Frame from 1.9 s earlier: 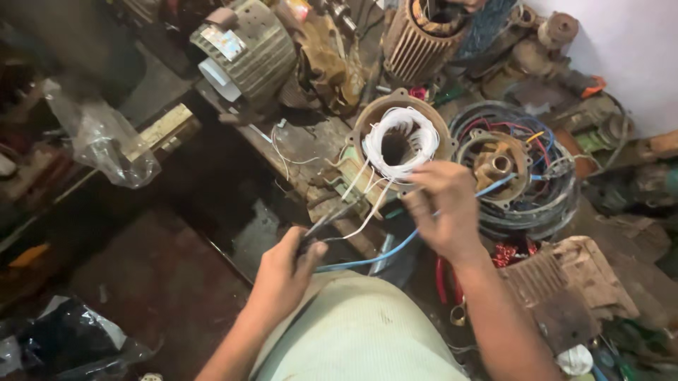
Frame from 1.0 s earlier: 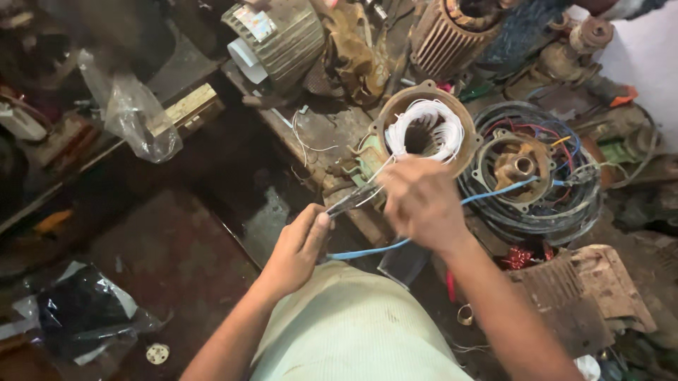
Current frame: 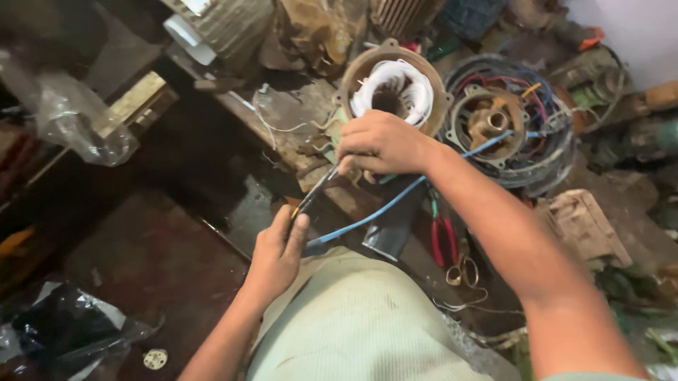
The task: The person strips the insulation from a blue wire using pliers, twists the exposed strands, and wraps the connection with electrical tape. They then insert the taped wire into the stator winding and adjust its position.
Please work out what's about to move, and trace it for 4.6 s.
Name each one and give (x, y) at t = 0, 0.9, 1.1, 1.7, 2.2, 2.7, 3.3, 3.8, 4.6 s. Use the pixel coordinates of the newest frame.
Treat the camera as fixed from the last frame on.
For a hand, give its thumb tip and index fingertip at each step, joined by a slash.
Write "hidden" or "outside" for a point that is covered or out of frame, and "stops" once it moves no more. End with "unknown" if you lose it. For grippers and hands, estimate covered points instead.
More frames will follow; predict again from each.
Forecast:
blue cable with spliced leads: (337, 233) (373, 261) (376, 260) (338, 255) (345, 257) (298, 227) (328, 266) (342, 268) (333, 275)
roll of black electrical tape: hidden hidden hidden hidden (388, 228) (338, 249) (327, 235) (335, 236) (333, 253)
left hand: (308, 218)/(302, 223) (308, 251)/(321, 268) (312, 240)/(327, 256) (306, 221)/(304, 234) (325, 256)/(324, 246) (317, 251)/(311, 241) (314, 244)/(301, 222) (323, 245)/(315, 240) (316, 256)/(312, 243)
right hand: (349, 172)/(352, 160) (417, 173)/(429, 170) (432, 192)/(437, 201) (395, 176)/(408, 168) (395, 238)/(391, 230) (335, 274)/(342, 259) (324, 239)/(326, 225) (342, 253)/(343, 238) (353, 276)/(339, 258)

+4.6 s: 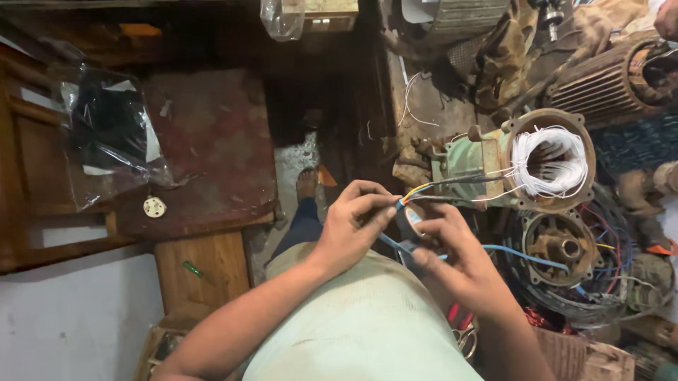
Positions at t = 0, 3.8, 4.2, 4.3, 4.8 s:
blue cable with spliced leads: (390, 242) hidden hidden hidden (410, 193)
roll of black electrical tape: (411, 222) hidden hidden hidden (424, 147)
left hand: (388, 214)/(393, 200) (422, 73)/(429, 62) (433, 81)/(438, 69) (435, 88)/(441, 77) (419, 152)/(423, 138)

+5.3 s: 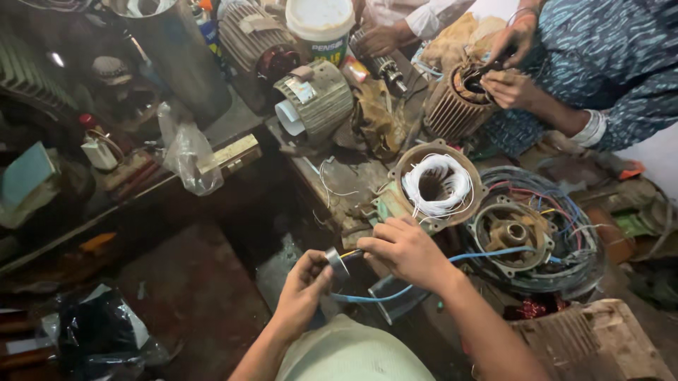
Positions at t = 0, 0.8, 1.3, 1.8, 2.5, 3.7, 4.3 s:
blue cable with spliced leads: (362, 300) (360, 316) (361, 313) (365, 327) (358, 312) (368, 312) (370, 319)
roll of black electrical tape: (337, 264) (350, 278) (359, 287) (350, 291) (365, 292) (344, 250) (359, 277)
left hand: (339, 266)/(338, 258) (340, 257)/(340, 278) (347, 267)/(342, 272) (349, 298)/(351, 289) (342, 281)/(338, 278) (350, 255)/(342, 250) (351, 274)/(349, 263)
right hand: (368, 259)/(363, 246) (362, 283)/(359, 270) (372, 263)/(366, 239) (349, 263)/(356, 254) (375, 283)/(366, 285) (374, 262)/(363, 253) (373, 262)/(369, 256)

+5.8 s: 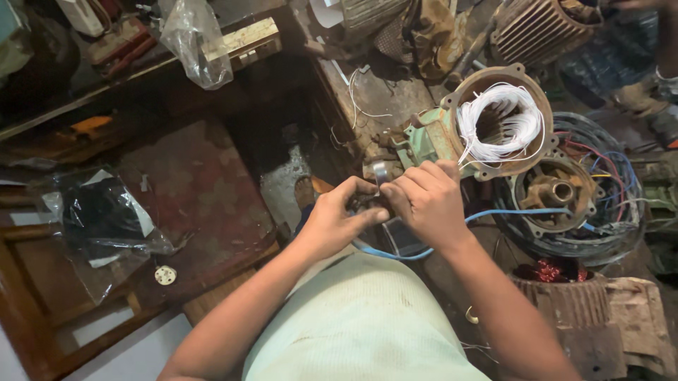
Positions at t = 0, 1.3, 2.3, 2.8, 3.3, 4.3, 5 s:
blue cable with spliced leads: (390, 256) (377, 237) (377, 222) (362, 206) (366, 213) (409, 234) (414, 246)
roll of black electrical tape: (381, 175) (394, 200) (396, 145) (392, 188) (395, 172) (399, 140) (410, 148)
left hand: (379, 205)/(373, 195) (378, 186)/(373, 177) (387, 170)/(388, 157) (375, 167)/(375, 162) (401, 151)/(389, 150) (395, 171)/(393, 152) (411, 161)/(398, 168)
right hand: (380, 191)/(394, 187) (405, 199)/(415, 196) (405, 165)/(412, 145) (407, 188)/(421, 186) (418, 174)/(418, 152) (410, 161)/(417, 154) (412, 182)/(427, 184)

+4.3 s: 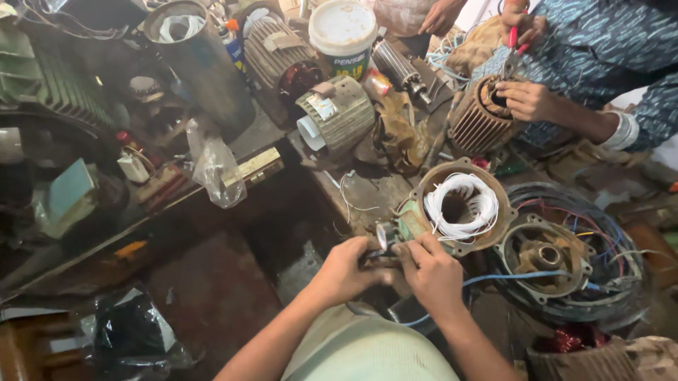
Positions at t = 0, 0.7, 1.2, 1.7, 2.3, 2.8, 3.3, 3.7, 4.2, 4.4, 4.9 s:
blue cable with spliced leads: (408, 323) (416, 334) (407, 330) (395, 322) (402, 327) (402, 320) (401, 311) (407, 316) (402, 318) (398, 313) (401, 305)
roll of black electrical tape: (382, 236) (392, 242) (399, 245) (395, 244) (403, 235) (411, 232) (432, 255) (424, 240) (411, 218) (415, 215) (437, 243)
left hand: (383, 263)/(379, 247) (396, 253)/(388, 260) (398, 255)/(386, 257) (392, 260)/(385, 250) (406, 246)/(394, 246) (407, 253)/(405, 239) (406, 246)/(404, 235) (409, 253)/(416, 232) (416, 240)/(409, 230) (421, 232)/(411, 227) (412, 239)/(411, 226)
right hand: (396, 253)/(402, 245) (402, 271)/(416, 271) (424, 263)/(434, 258) (422, 273)/(432, 266) (428, 251)/(434, 244) (434, 240)/(434, 231) (428, 249)/(437, 244) (430, 236)/(434, 224) (416, 233)/(435, 207) (431, 236)/(444, 226) (449, 229)/(450, 225)

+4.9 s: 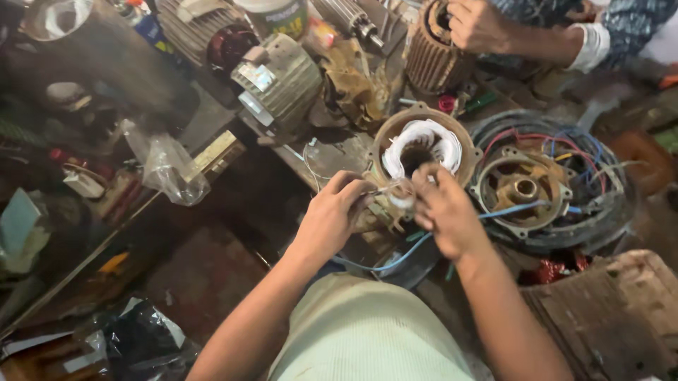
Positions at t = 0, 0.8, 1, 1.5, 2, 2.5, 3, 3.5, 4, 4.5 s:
blue cable with spliced leads: (371, 269) (379, 268) (381, 267) (382, 270) (386, 275) (385, 278) (385, 271) (389, 269) (389, 269) (358, 292)
roll of black electrical tape: (402, 198) hidden hidden hidden (385, 173) (387, 206) (397, 227) (409, 252) (377, 276) (391, 267)
left hand: (371, 200)/(369, 186) (379, 196)/(374, 174) (377, 194)/(376, 175) (376, 203)/(384, 179) (379, 203)/(378, 178) (381, 194)/(379, 182) (382, 195)/(381, 187) (388, 257)/(385, 240) (362, 267)/(359, 258) (321, 251)/(335, 266)
right hand: (410, 181)/(413, 176) (389, 205)/(398, 191) (390, 203)/(397, 191) (404, 185)/(408, 175) (409, 193)/(405, 177) (398, 194)/(384, 196) (396, 198)/(387, 209) (407, 272)/(412, 258) (386, 295)/(392, 284) (393, 278)/(390, 274)

